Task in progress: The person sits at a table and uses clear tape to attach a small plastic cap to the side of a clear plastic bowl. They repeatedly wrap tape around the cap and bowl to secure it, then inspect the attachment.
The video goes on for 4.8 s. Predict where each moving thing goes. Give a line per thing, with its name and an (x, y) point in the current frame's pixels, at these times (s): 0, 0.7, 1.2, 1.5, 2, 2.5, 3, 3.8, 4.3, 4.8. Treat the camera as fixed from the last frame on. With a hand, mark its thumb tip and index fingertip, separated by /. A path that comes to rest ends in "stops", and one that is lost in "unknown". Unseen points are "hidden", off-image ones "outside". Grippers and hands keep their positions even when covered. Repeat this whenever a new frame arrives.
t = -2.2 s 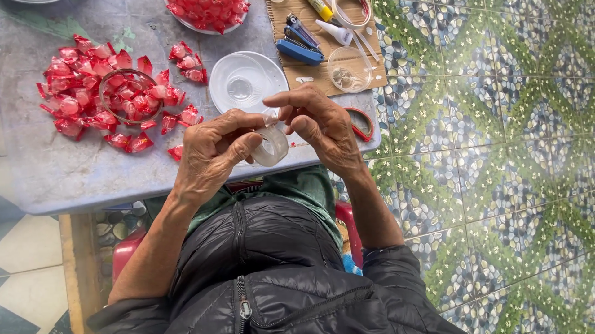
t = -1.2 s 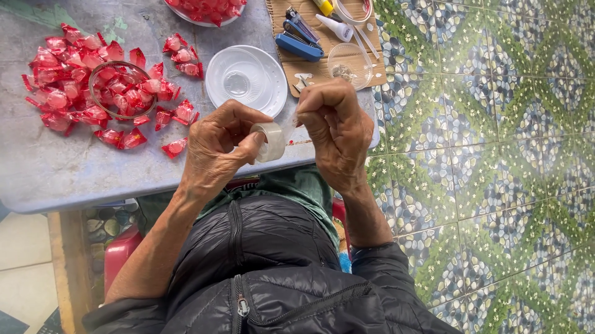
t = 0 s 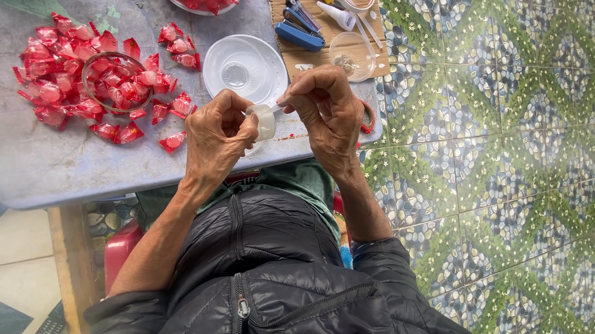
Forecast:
roll of clear tape: (261, 122) (301, 125) (299, 129) (301, 133) (309, 135) (312, 131) (297, 135) (265, 126) (267, 127) (276, 151)
clear ribbed plastic bowl: (253, 144) (253, 144) (253, 144) (250, 138) (257, 68) (260, 58) (265, 55) (270, 47) (275, 51) (295, 65)
clear ribbed plastic bowl: (235, 71) (235, 71) (235, 71) (235, 71) (235, 71) (235, 71) (235, 71) (235, 71) (235, 71) (239, 93)
left hand: (252, 117)/(254, 113) (249, 121)/(222, 100) (248, 130)/(219, 98) (243, 139)/(219, 106) (223, 67)/(208, 48) (219, 50)/(209, 38) (228, 44)/(216, 30) (227, 35)/(218, 17) (240, 35)/(229, 20) (231, 76)/(214, 46)
right hand: (294, 93)/(293, 92) (322, 101)/(328, 99) (321, 114)/(325, 112) (321, 117)/(326, 115) (325, 121)/(334, 119) (327, 119)/(334, 116) (307, 95)/(309, 94) (270, 83)/(271, 83) (269, 85)/(271, 84) (269, 112)/(269, 106)

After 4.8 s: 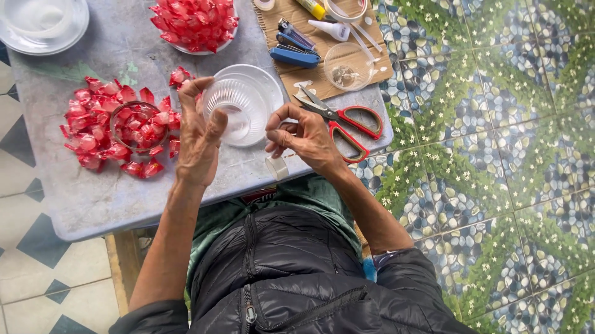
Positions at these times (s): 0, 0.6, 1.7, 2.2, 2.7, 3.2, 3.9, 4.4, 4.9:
roll of clear tape: (277, 168) (272, 181) (277, 176) (252, 180) (239, 198) (243, 203) (262, 202) (271, 197) (264, 196)
clear ribbed plastic bowl: (230, 103) (220, 127) (210, 129) (197, 126) (202, 140) (223, 142) (230, 143) (234, 144) (234, 140)
clear ribbed plastic bowl: (237, 120) (232, 133) (240, 139) (230, 138) (237, 159) (251, 168) (256, 172) (259, 173) (254, 170)
left hand: (220, 109)/(209, 83) (222, 157)/(196, 90) (240, 164)/(194, 104) (233, 159)/(186, 110) (234, 175)/(191, 124) (228, 170)/(214, 136) (233, 160)/(248, 163) (231, 168)/(252, 160) (240, 171)/(231, 146)
right hand: (264, 133)/(266, 127) (263, 149)/(264, 142) (268, 153)/(271, 147) (262, 184)/(265, 181) (248, 194)/(249, 192) (248, 176)/(251, 176) (249, 150)/(254, 152) (248, 147)/(248, 147) (254, 152)/(259, 157)

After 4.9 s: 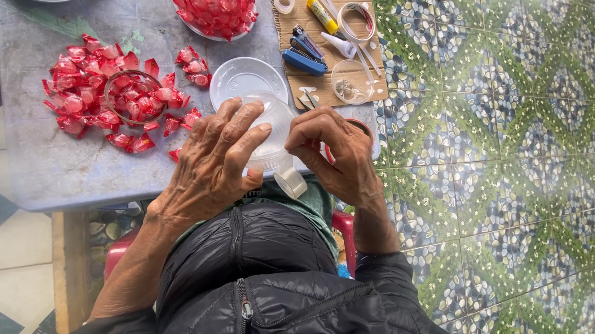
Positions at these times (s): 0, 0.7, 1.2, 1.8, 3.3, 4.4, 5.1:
roll of clear tape: (290, 182) (281, 174) (286, 153) (296, 160) (294, 160) (308, 149) (269, 197)
clear ribbed plastic bowl: (265, 125) (260, 117) (208, 118) (252, 186) (289, 225) (241, 124) (258, 120)
clear ribbed plastic bowl: (268, 160) (266, 150) (206, 170) (210, 216) (267, 266) (234, 162) (259, 156)
left hand: (261, 157)/(261, 130) (242, 146)/(258, 121) (197, 202)/(165, 105) (179, 208)/(223, 147) (231, 264)/(259, 207) (217, 188)/(208, 107) (250, 154)/(248, 113)
right hand: (288, 139)/(293, 144) (297, 137)/(300, 140) (315, 132)/(315, 133) (315, 126)/(313, 124) (321, 76)/(320, 74) (344, 140)/(334, 144) (315, 177)/(310, 175)

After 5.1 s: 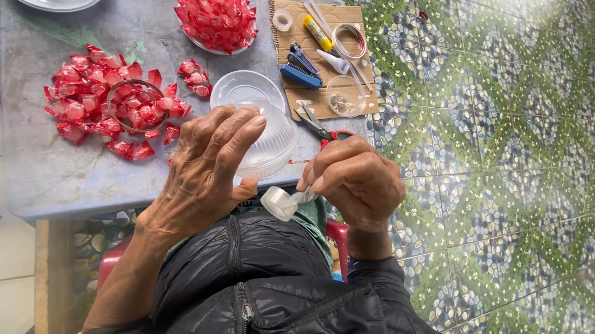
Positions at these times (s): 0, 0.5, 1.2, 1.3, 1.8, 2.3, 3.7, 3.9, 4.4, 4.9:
roll of clear tape: (279, 203) (276, 191) (280, 200) (281, 202) (283, 163) (320, 160) (308, 161) (305, 155) (325, 192) (270, 198)
clear ribbed plastic bowl: (264, 132) (266, 139) (275, 148) (275, 150) (215, 104) (286, 211) (296, 195) (293, 190) (260, 153) (261, 133)
clear ribbed plastic bowl: (264, 166) (269, 174) (279, 181) (278, 182) (232, 132) (280, 247) (292, 225) (290, 216) (262, 188) (262, 167)
left hand: (255, 164)/(256, 125) (244, 164)/(266, 139) (253, 173)/(274, 149) (254, 174)/(274, 145) (235, 150)/(198, 90) (254, 255)/(302, 212) (276, 237)/(310, 195) (277, 231)/(307, 188) (259, 202)/(248, 137) (259, 174)/(255, 137)
right hand: (323, 184)/(316, 183) (297, 159)/(305, 159) (286, 138)/(289, 139) (285, 137)/(288, 139) (337, 148)/(343, 145) (368, 134)/(370, 135) (466, 107)/(479, 105) (457, 90)/(487, 95) (393, 166)/(401, 177) (327, 189)/(333, 185)

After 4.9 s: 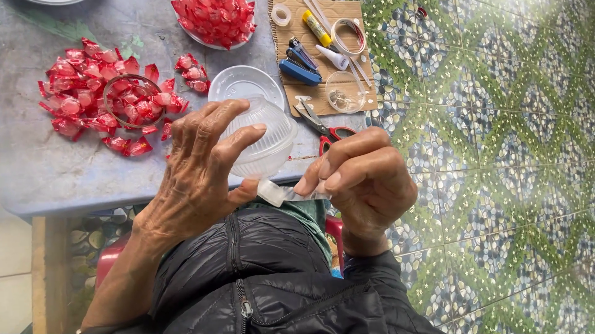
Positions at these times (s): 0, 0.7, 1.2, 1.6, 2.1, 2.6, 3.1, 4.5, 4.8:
roll of clear tape: (271, 193) (271, 179) (266, 189) (273, 180) (281, 185) (285, 186) (289, 188) hidden hidden
clear ribbed plastic bowl: (261, 128) (266, 132) (267, 128) (270, 134) (280, 142) (280, 141) (281, 143) (287, 151) (290, 152)
clear ribbed plastic bowl: (262, 162) (267, 166) (267, 163) (272, 168) (282, 172) (285, 173) (285, 174) hidden hidden
left hand: (259, 169)/(255, 132) (256, 159)/(263, 135) (250, 155)/(259, 123) (253, 160)/(272, 134) (258, 169)/(278, 145) (270, 167)/(294, 157) (273, 160)/(298, 162) (292, 179)/(303, 182) (292, 180)/(304, 182)
right hand: (329, 184)/(335, 180) (317, 156)/(320, 150) (324, 176)/(327, 171) (320, 146)/(324, 143) (306, 120)/(317, 113) (293, 112)/(304, 109) (284, 114)/(294, 111) (310, 131)/(285, 136) (315, 122)/(292, 119)

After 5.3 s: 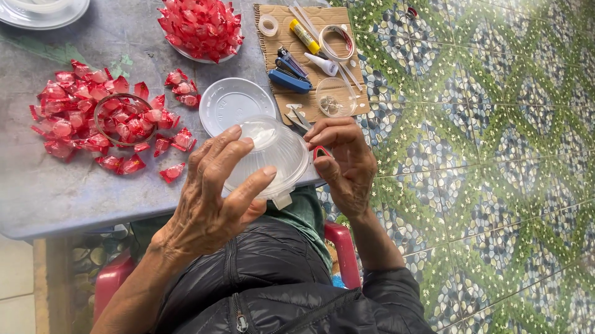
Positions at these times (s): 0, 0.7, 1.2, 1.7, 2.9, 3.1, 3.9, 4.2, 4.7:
roll of clear tape: (282, 199) (282, 205) (283, 208) (276, 204) (256, 205) (256, 203) (259, 202) (257, 200) (255, 196)
clear ribbed plastic bowl: (266, 151) (268, 152) (271, 157) (268, 152) (273, 147) (274, 147) (279, 150) stops
left hand: (257, 179)/(266, 171) (266, 196)/(263, 171) (261, 189)/(269, 178) (247, 177)/(268, 156) (260, 183)/(255, 137) (254, 175)/(252, 135) (258, 175)/(257, 143) (254, 180)/(249, 133) (252, 177)/(252, 136)
right hand: (322, 158)/(317, 140) (295, 212)/(306, 99) (304, 198)/(282, 107) (296, 187)/(276, 116) (305, 165)/(276, 119) (304, 163)/(280, 117) (315, 181)/(288, 115) (301, 196)/(286, 114) (295, 196)/(288, 120)

